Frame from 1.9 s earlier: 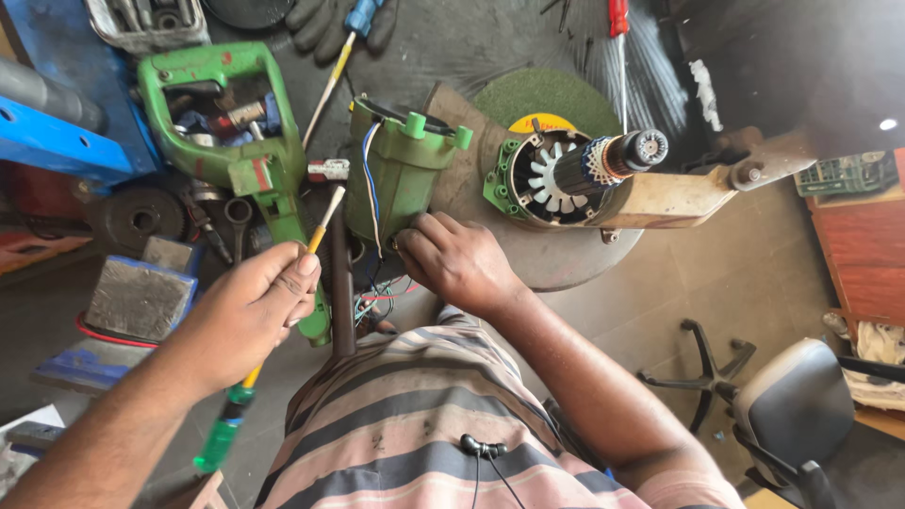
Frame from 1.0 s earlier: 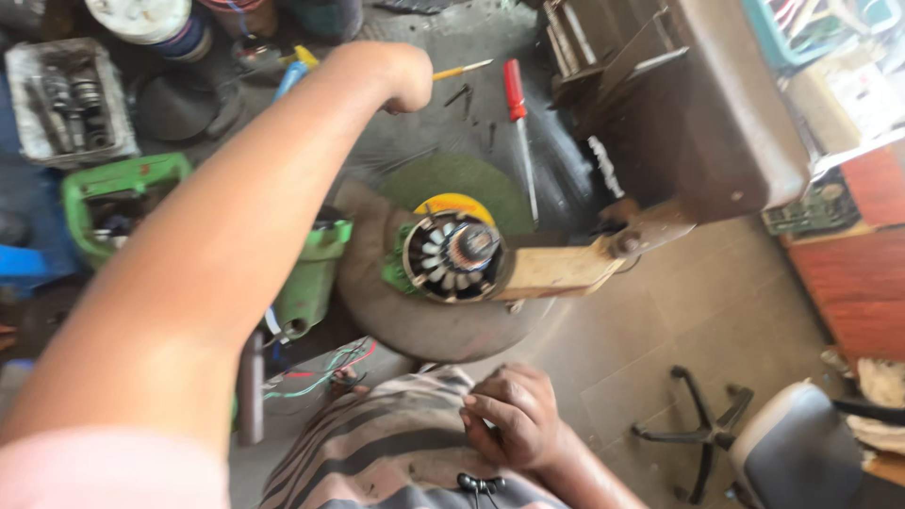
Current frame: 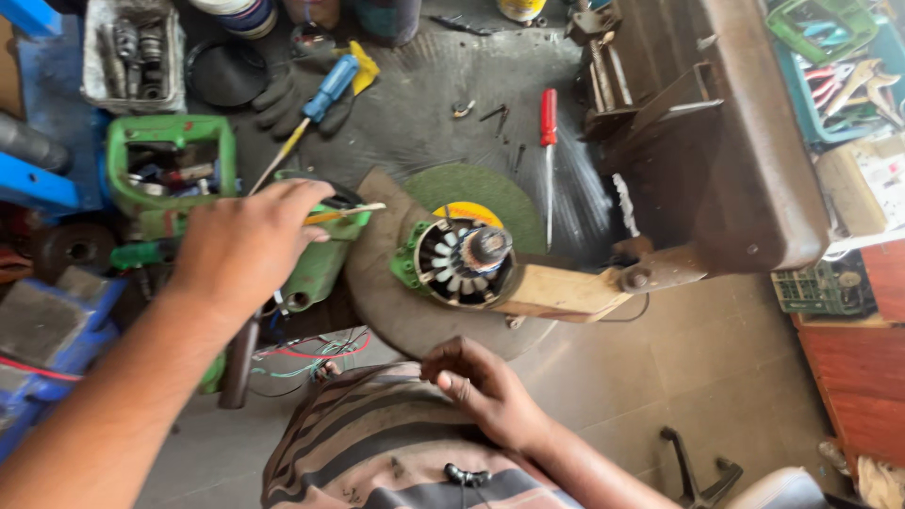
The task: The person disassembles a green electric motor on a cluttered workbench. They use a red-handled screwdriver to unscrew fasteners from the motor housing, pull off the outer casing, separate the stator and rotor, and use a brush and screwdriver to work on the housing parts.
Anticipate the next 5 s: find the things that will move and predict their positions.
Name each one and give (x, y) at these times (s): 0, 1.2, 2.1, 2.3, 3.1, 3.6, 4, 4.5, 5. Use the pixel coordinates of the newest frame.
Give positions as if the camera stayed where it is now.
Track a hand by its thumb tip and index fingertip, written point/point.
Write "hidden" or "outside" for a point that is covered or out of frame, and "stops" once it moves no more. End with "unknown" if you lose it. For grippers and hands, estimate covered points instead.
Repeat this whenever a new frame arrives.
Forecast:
green-handled screwdriver with yellow shaft: (247, 232) (201, 348) outside (7, 290) (60, 236) (59, 220) (61, 211) (67, 235) (68, 206)
green cylindrical motor housing: (318, 262) (304, 298) (291, 291) (295, 293) (294, 295) (295, 295) stops
left hand: (324, 235)/(323, 192) (228, 350)/(222, 315) (76, 297)/(103, 240) (148, 275)/(171, 253) (173, 259)/(173, 260) (181, 247)/(185, 239) (190, 232)/(194, 223) (5, 233)/(45, 204) (120, 198)/(85, 212)
right hand: (443, 380)/(431, 367) (302, 345)/(346, 277) (249, 329)/(300, 243) (247, 315)/(293, 220) (269, 314)/(301, 225) (267, 313)/(301, 230) (258, 258)/(249, 222) (233, 254)/(236, 237) (206, 263)/(214, 228)

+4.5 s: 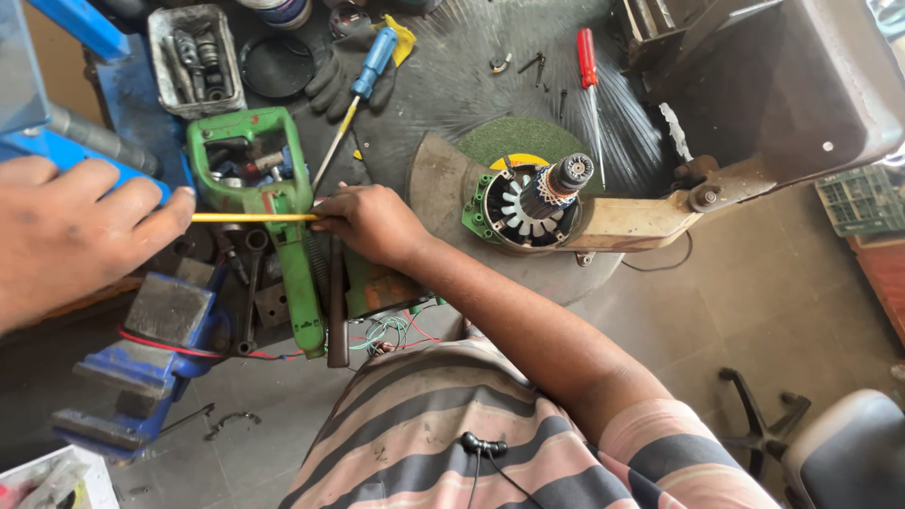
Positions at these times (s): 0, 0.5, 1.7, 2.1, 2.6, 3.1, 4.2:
green-handled screwdriver with yellow shaft: (198, 218) (198, 190) (180, 223) (211, 241) (258, 231) (242, 213) (151, 317)
green cylindrical motor housing: (379, 266) (380, 266) (380, 286) (364, 281) (380, 273) (378, 265) (384, 257)
left hand: (154, 221)/(178, 193) (239, 178)/(208, 197) (269, 223)/(252, 206) (258, 219)/(254, 228) (243, 203)/(253, 205) (257, 174)/(251, 178) (225, 262)/(217, 255)
right hand: (320, 228)/(319, 212) (306, 234)/(308, 201) (321, 237)/(312, 219) (313, 246)/(299, 223) (325, 216)/(313, 208) (345, 213)/(345, 197) (353, 204)/(349, 189)

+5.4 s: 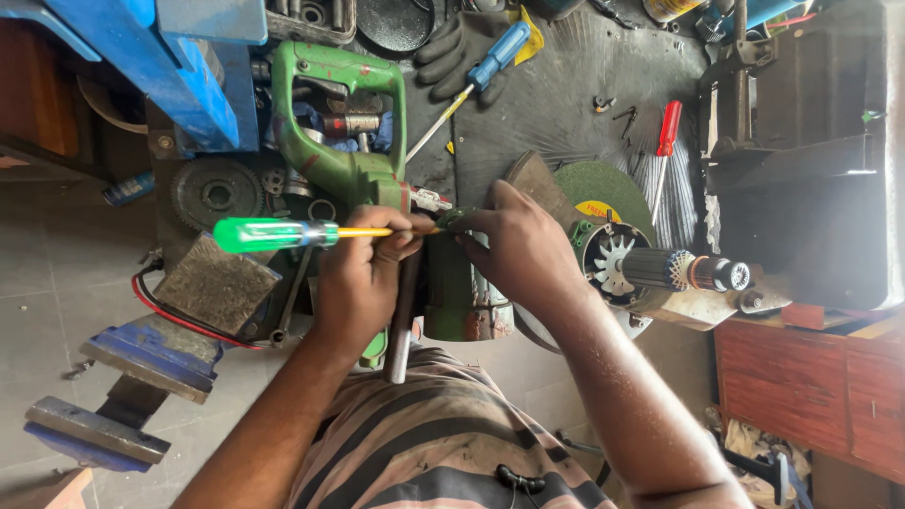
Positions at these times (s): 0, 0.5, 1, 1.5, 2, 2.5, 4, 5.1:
green-handled screwdriver with yellow shaft: (341, 233) (163, 308) (453, 207) (446, 133) (416, 146) stops
green cylindrical motor housing: (464, 280) (463, 288) (460, 277) (460, 277) (454, 269) (456, 322) (477, 500) (488, 240)
small carbon brush with cap: hidden hidden (687, 127) (638, 132) stops
left hand: (403, 231)/(404, 226) (298, 277)/(279, 267) (442, 254)/(442, 216) (476, 181)/(465, 182) (503, 271)/(415, 202) (494, 345)/(406, 254) outside/(504, 495) (549, 289)/(479, 214)
right hand: (466, 244)/(460, 226) (452, 231)/(447, 217) (682, 128)/(688, 120) (652, 111)/(659, 86) (788, 437)/(771, 413) (582, 408)/(569, 354) (568, 459)/(502, 442) (716, 345)/(735, 340)

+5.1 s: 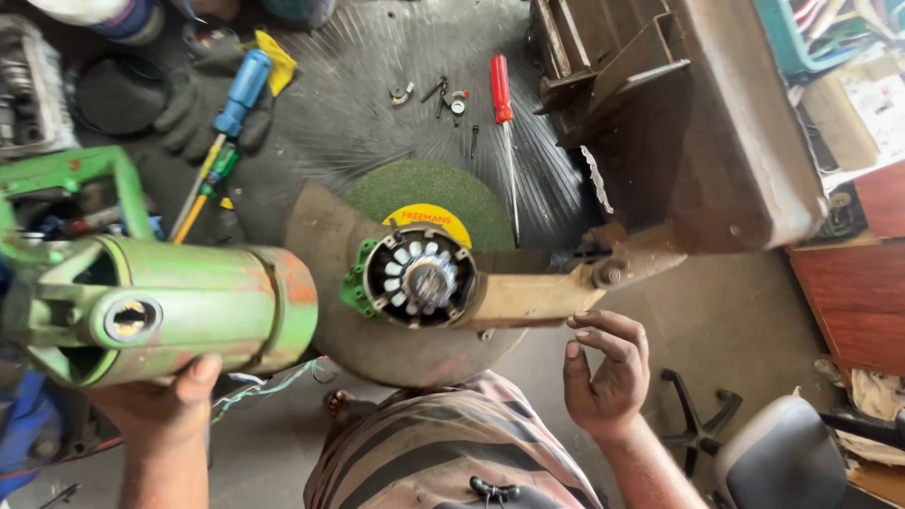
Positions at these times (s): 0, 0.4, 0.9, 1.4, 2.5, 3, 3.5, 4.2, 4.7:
green cylindrical motor housing: (170, 311) (233, 243) (246, 233) (260, 222) (226, 206) (223, 207) (223, 211) (236, 218) (244, 222)
left hand: (200, 359)/(103, 297) (267, 278)/(196, 239) (271, 272)/(214, 242) (248, 268)/(185, 231) (262, 237)/(171, 151) (253, 259)/(168, 146) (253, 267)/(174, 148) (245, 165)/(241, 160) (262, 148)/(249, 162)
right hand: (568, 342)/(580, 333) (556, 293)/(570, 286) (552, 307)/(559, 301) (556, 304)/(561, 301) (482, 230)/(448, 200) (470, 225)/(427, 195) (511, 154)/(483, 147) (543, 254)/(532, 235) (539, 258)/(524, 245)

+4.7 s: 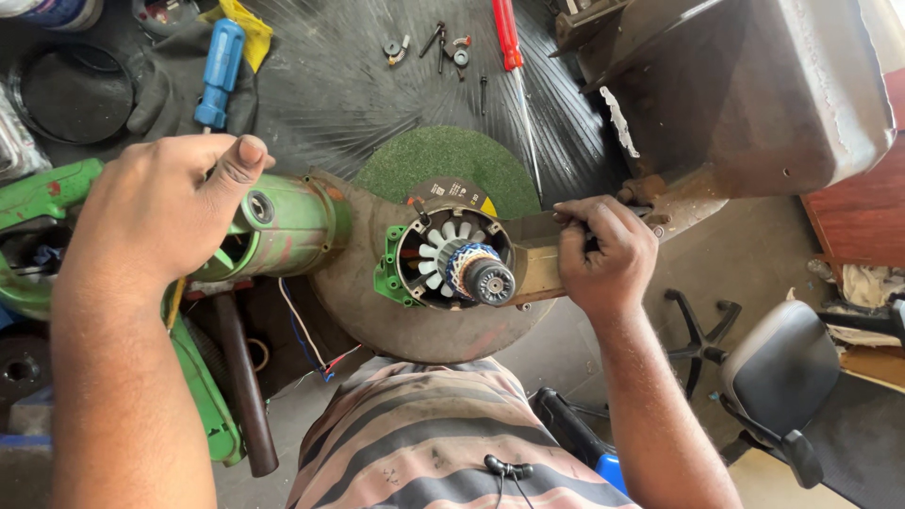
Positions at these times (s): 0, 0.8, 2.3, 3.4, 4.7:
green cylindrical motor housing: (266, 229) (211, 308) (486, 409) (473, 395) (470, 373)
left hand: (270, 144)/(251, 156) (207, 338)/(136, 221) (475, 486)/(423, 377) (430, 430)/(427, 336) outside
right hand: (580, 220)/(564, 208) (605, 241)/(600, 228) (491, 444)/(545, 358) (518, 383)/(528, 332) (558, 433)/(660, 428)

